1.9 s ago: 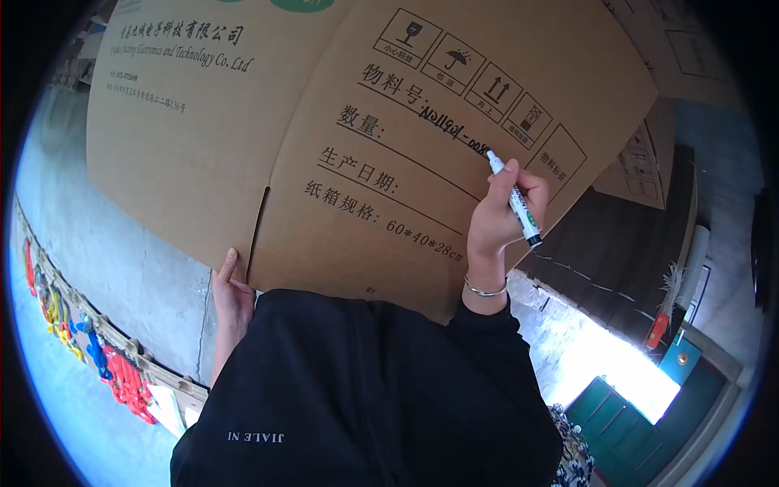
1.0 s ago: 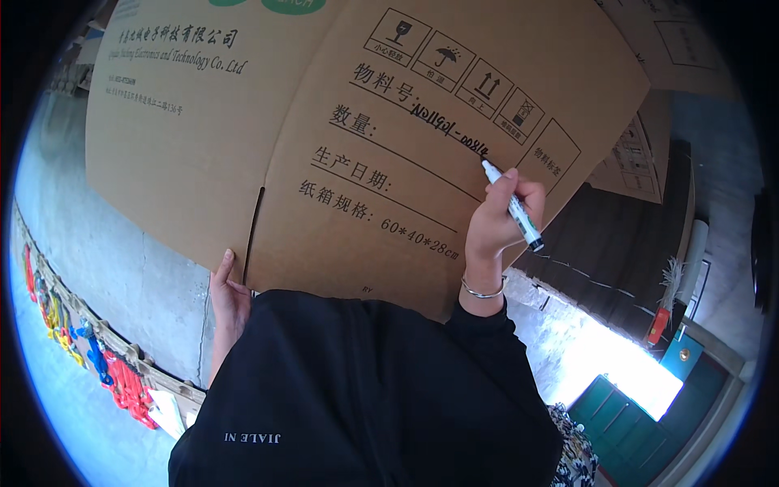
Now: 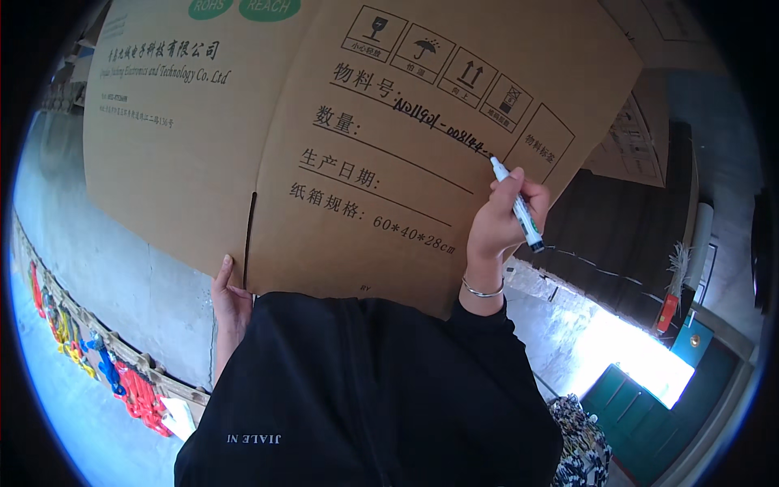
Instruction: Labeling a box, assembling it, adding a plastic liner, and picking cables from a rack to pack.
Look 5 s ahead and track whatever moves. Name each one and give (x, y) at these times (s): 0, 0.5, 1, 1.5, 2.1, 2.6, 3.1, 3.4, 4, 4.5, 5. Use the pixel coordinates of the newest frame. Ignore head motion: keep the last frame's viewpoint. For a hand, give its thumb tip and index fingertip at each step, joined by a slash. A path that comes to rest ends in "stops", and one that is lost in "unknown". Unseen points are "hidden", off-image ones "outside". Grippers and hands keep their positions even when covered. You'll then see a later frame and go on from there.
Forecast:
printed cardboard box: (338, 144) (339, 144) (340, 145) (338, 146) (340, 149) (337, 154) (337, 160) stops
white permanent marker: (517, 205) (521, 206) (526, 211) (425, 204) (420, 206) (414, 244) (400, 243) (409, 246) (415, 241) (433, 255) (436, 255)
right hand: (515, 172)/(512, 184) (523, 175)/(518, 189) (526, 176)/(521, 192) (412, 176)/(431, 177) (405, 173)/(421, 180) (401, 210)/(414, 216) (387, 213)/(401, 216) (397, 215)/(408, 219) (411, 214)/(419, 222) (427, 222)/(434, 231) (429, 221)/(436, 230)

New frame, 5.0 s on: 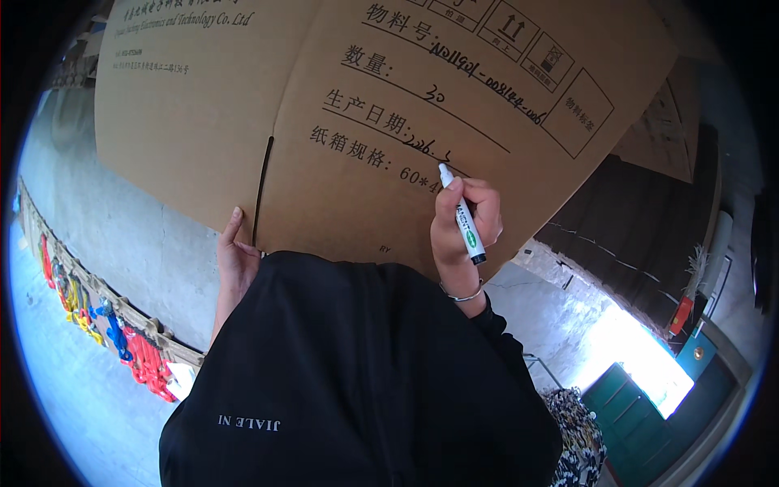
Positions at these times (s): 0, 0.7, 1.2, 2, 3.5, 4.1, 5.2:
printed cardboard box: (360, 119) (346, 115) (323, 77) (323, 65) (335, 68) (360, 192) (456, 179)
white permanent marker: (463, 214) (468, 225) (487, 239) (517, 236) (568, 320) (559, 328) (620, 357)
left hand: (238, 212)/(243, 208) (233, 213)/(243, 209) (226, 209)/(244, 206) (229, 208)/(253, 214) (186, 225)/(200, 202) (281, 262)/(287, 259) (644, 315)/(662, 297)
right hand: (458, 177)/(464, 187) (470, 189)/(476, 202) (494, 201)/(498, 215) (526, 202)/(524, 217) (556, 322)/(573, 321) (562, 322)/(568, 322) (616, 359)/(621, 361)

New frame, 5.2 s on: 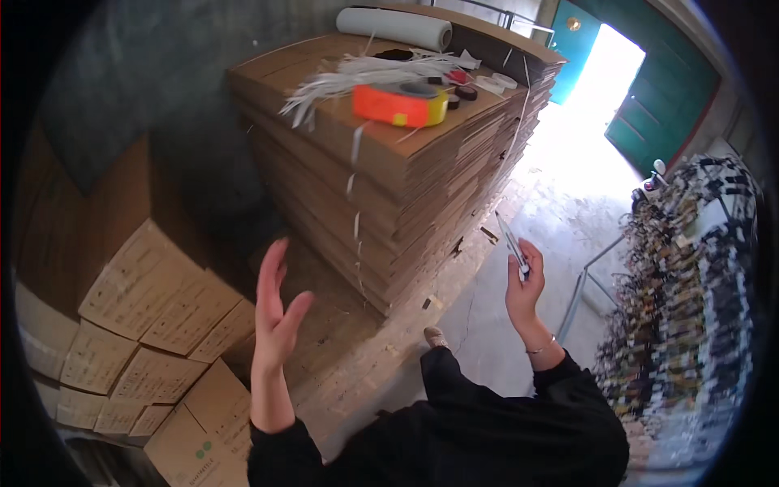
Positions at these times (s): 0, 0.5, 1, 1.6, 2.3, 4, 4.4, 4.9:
white permanent marker: (512, 246) (527, 137) (504, 115) (468, 86) (488, 99) hidden hidden hidden
black marker cap: (435, 80) (435, 80) hidden hidden (465, 71) hidden hidden hidden
left hand: (306, 295)/(276, 246) (456, 110)/(445, 90) (431, 75)/(425, 74) (418, 53)/(416, 54) (468, 64)/(455, 60) (444, 148)/(436, 122) (404, 280)/(387, 257) (325, 466)/(323, 474)
right hand: (513, 257)/(523, 243) (531, 143)/(531, 135) (498, 104)/(492, 91) (481, 91)/(471, 81) (493, 105)/(488, 86) (478, 77)/(472, 72) (509, 163)/(513, 155) (383, 350)/(372, 351)

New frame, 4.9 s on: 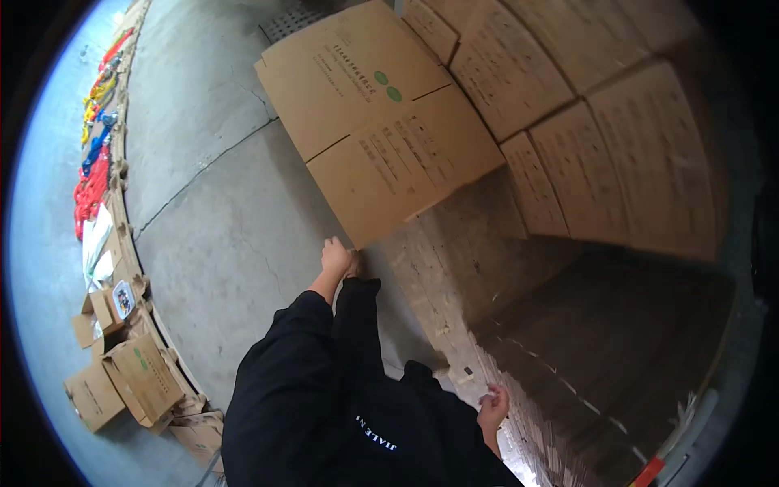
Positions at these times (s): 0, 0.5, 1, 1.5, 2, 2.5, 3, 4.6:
printed cardboard box: (377, 122) (367, 116) (365, 114) (362, 53) (388, 43) (403, 21) (387, 39) (359, 35)
left hand: (349, 248)/(337, 239) (341, 208)/(326, 213) (349, 208)/(337, 213) (383, 108)/(376, 98) (368, 47)/(341, 27) outside outside outside
right hand: (485, 396)/(489, 385) (449, 358)/(453, 348) (442, 315)/(443, 306) (324, 75)/(346, 41) (386, 23)/(385, 26) (582, 13)/(579, 5) (589, 124)/(599, 121) (481, 34)/(488, 7)

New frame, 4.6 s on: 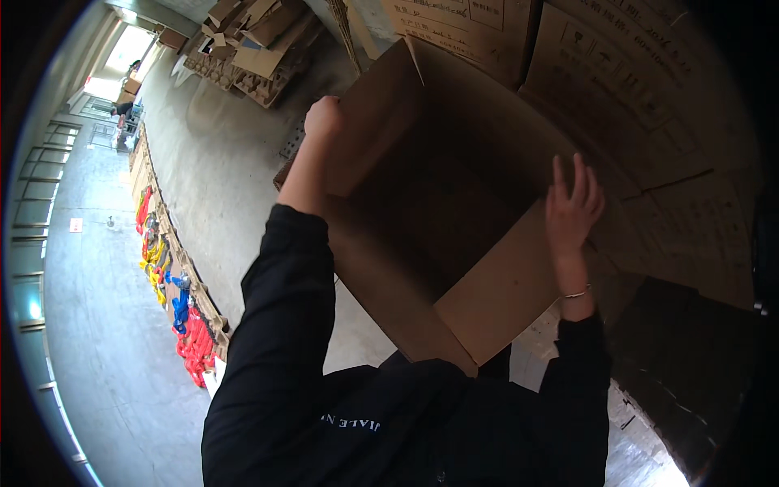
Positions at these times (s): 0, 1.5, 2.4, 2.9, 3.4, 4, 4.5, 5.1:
printed cardboard box: (438, 213) (439, 229) (456, 217) (451, 219) (479, 212) (478, 211) (475, 220) (462, 211)
left hand: (344, 111)/(348, 102) (386, 213)/(364, 186) (464, 200)/(438, 179) (438, 210)/(434, 200) (434, 169)/(431, 151) (439, 183)/(433, 157) (472, 220)/(450, 184) (434, 158)/(412, 116)
right hand: (559, 188)/(559, 159) (525, 231)/(518, 199) (525, 231)/(515, 214) (541, 254)/(546, 235) unknown

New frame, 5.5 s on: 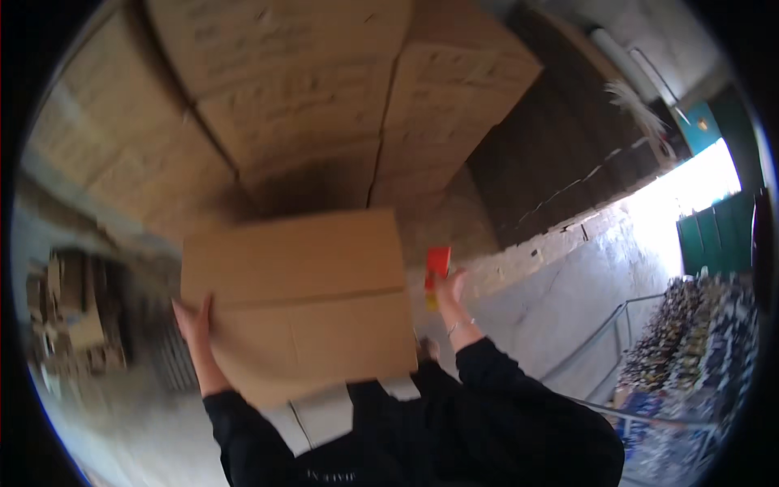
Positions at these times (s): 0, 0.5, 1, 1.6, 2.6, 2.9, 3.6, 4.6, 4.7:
printed cardboard box: (298, 304) (328, 292) (492, 290) (484, 279) (478, 268) (476, 269) (469, 270) stops
orange tape dispenser with yellowish tape roll: (437, 275) (447, 251) (590, 303) (558, 307) (507, 236) (499, 243) (491, 252) (470, 245) (470, 243)
left hand: (213, 291)/(181, 290) (204, 283)/(189, 294) (419, 237)/(383, 234) (458, 230)/(442, 227) (459, 234)/(448, 235) (460, 236)/(449, 237) (475, 246)/(479, 248) (405, 226)/(406, 226) (404, 222)/(406, 224)
right hand: (443, 269)/(459, 264) (428, 263)/(432, 271) (573, 315)/(572, 314) (550, 310)/(547, 311) (511, 261)/(516, 246) (502, 268)/(514, 243) (500, 274)/(501, 247) (484, 259)/(472, 238) (484, 259)/(472, 237)

